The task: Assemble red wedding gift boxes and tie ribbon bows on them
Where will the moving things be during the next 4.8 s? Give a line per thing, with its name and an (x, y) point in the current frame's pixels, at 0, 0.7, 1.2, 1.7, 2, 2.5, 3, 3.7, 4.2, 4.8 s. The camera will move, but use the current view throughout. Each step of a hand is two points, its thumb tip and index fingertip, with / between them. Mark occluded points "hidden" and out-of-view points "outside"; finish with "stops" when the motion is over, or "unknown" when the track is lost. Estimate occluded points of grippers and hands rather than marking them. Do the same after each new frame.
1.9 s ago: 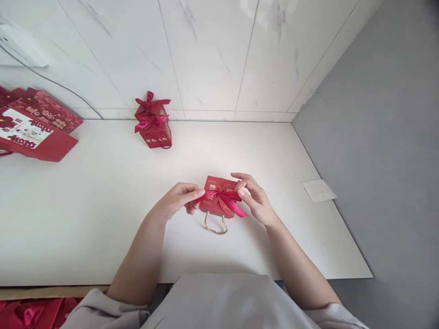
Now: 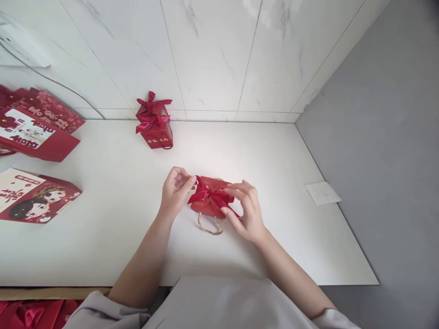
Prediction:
small red gift box with ribbon bow and gold cord handles: (211, 196) (214, 201) (217, 193) (219, 192) (220, 192) (220, 192) (222, 194) (223, 198) stops
left hand: (196, 178)/(189, 179) (210, 202)/(202, 215) (208, 195)/(207, 203) (210, 196)/(209, 200) (209, 193)/(208, 199) (212, 190)/(212, 197) (211, 195)/(208, 202) (212, 197)/(208, 210) (212, 203)/(200, 210) (206, 227)/(200, 231)
right hand: (224, 208)/(224, 191) (229, 199)/(229, 209) (230, 196)/(232, 207) (235, 189)/(234, 204) (236, 189)/(237, 202) (234, 190)/(233, 205) (239, 185)/(237, 200) (239, 184)/(237, 199) (237, 183)/(240, 197) (253, 175)/(245, 180)

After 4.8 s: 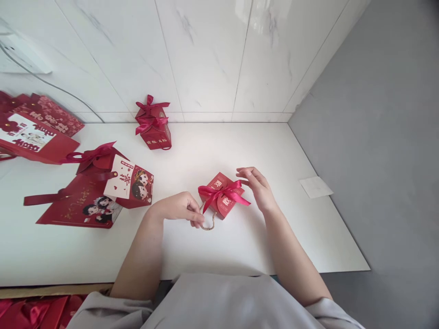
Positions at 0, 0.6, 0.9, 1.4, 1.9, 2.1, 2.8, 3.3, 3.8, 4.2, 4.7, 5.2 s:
small red gift box with ribbon bow and gold cord handles: (222, 195) (218, 197) (218, 194) (214, 193) stops
left hand: (204, 220)/(199, 225) (206, 194)/(210, 192) (202, 193)/(202, 193) (203, 188)/(200, 199) (203, 182)/(199, 193) (203, 179)/(207, 184) (214, 200)/(202, 198) (215, 194)/(203, 201) (214, 193)/(209, 195) (214, 193)/(211, 190) stops
right hand: (248, 170)/(241, 175) (239, 202)/(244, 218) (237, 194)/(241, 203) (206, 207)/(210, 185) (226, 202)/(221, 202) (215, 212)/(212, 211) (233, 192)/(238, 208) (228, 198)/(230, 211) (229, 200)/(235, 210) (232, 202)/(241, 211) (238, 198)/(240, 209) (238, 199)/(242, 208)

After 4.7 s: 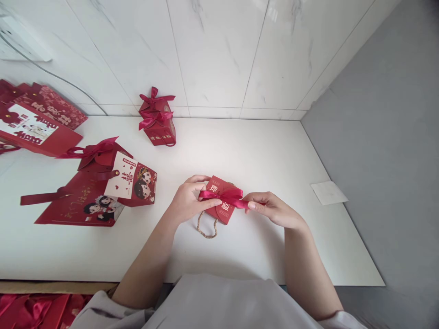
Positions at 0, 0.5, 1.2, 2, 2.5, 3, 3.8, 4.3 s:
left hand: (222, 202)/(219, 196) (223, 198)/(219, 195) (202, 196)/(192, 210) (207, 200)/(203, 214) (207, 205)/(204, 217) (208, 200)/(207, 208) (205, 221)/(200, 225) (210, 203)/(202, 218)
right hand: (247, 204)/(249, 215) (247, 205)/(251, 214) (248, 187)/(244, 197) (242, 189)/(245, 202) (241, 187)/(241, 200) (244, 187)/(246, 199) (255, 180)/(252, 191) (253, 187)/(247, 202)

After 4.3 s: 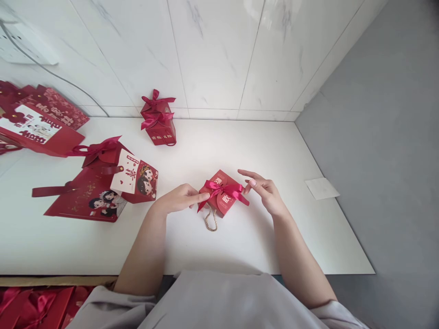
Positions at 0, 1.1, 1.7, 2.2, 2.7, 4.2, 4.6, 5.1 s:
left hand: (210, 196)/(202, 211) (202, 191)/(202, 197) (204, 186)/(203, 194) (202, 188)/(199, 196) (207, 177)/(198, 175) (205, 189)/(200, 197) (205, 183)/(203, 197) (207, 187)/(201, 200)
right hand: (249, 180)/(244, 195) (241, 191)/(244, 203) (241, 192)/(251, 200) (241, 192)/(249, 199) (244, 177)/(237, 181) (238, 184)/(227, 181) (232, 185)/(229, 193) (236, 182)/(238, 194)

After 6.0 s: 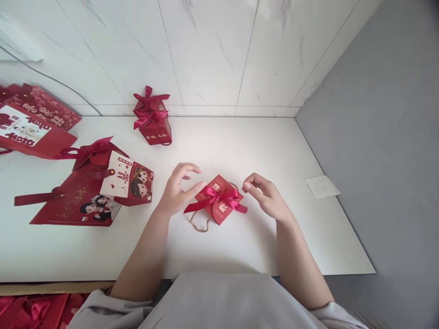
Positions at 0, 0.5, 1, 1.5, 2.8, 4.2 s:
left hand: (204, 183)/(201, 174) (216, 195)/(218, 194) (212, 190)/(214, 188) (213, 190)/(214, 188) (210, 186)/(210, 196) (211, 193)/(201, 199)
right hand: (244, 184)/(244, 190) (242, 212)/(238, 216) (236, 200)/(239, 207) (239, 202)/(244, 210) (229, 189)/(232, 201) (233, 191)/(236, 203)

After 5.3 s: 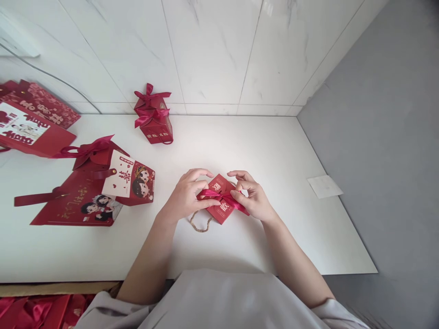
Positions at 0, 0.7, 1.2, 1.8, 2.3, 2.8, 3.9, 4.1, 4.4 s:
small red gift box with ribbon bow and gold cord handles: (219, 198) (217, 196) (219, 195) (220, 194) (219, 194) (220, 193) (217, 198) (221, 185) (221, 187)
left hand: (219, 201)/(205, 200) (218, 203)/(204, 197) (211, 182)/(208, 192) stops
right hand: (232, 191)/(240, 201) (237, 189)/(235, 190) (241, 192)/(241, 210) (240, 198)/(241, 203) (241, 196)/(243, 204) (246, 196)/(245, 199) (238, 182)/(233, 180) (240, 180)/(236, 179) (238, 181)/(236, 179)

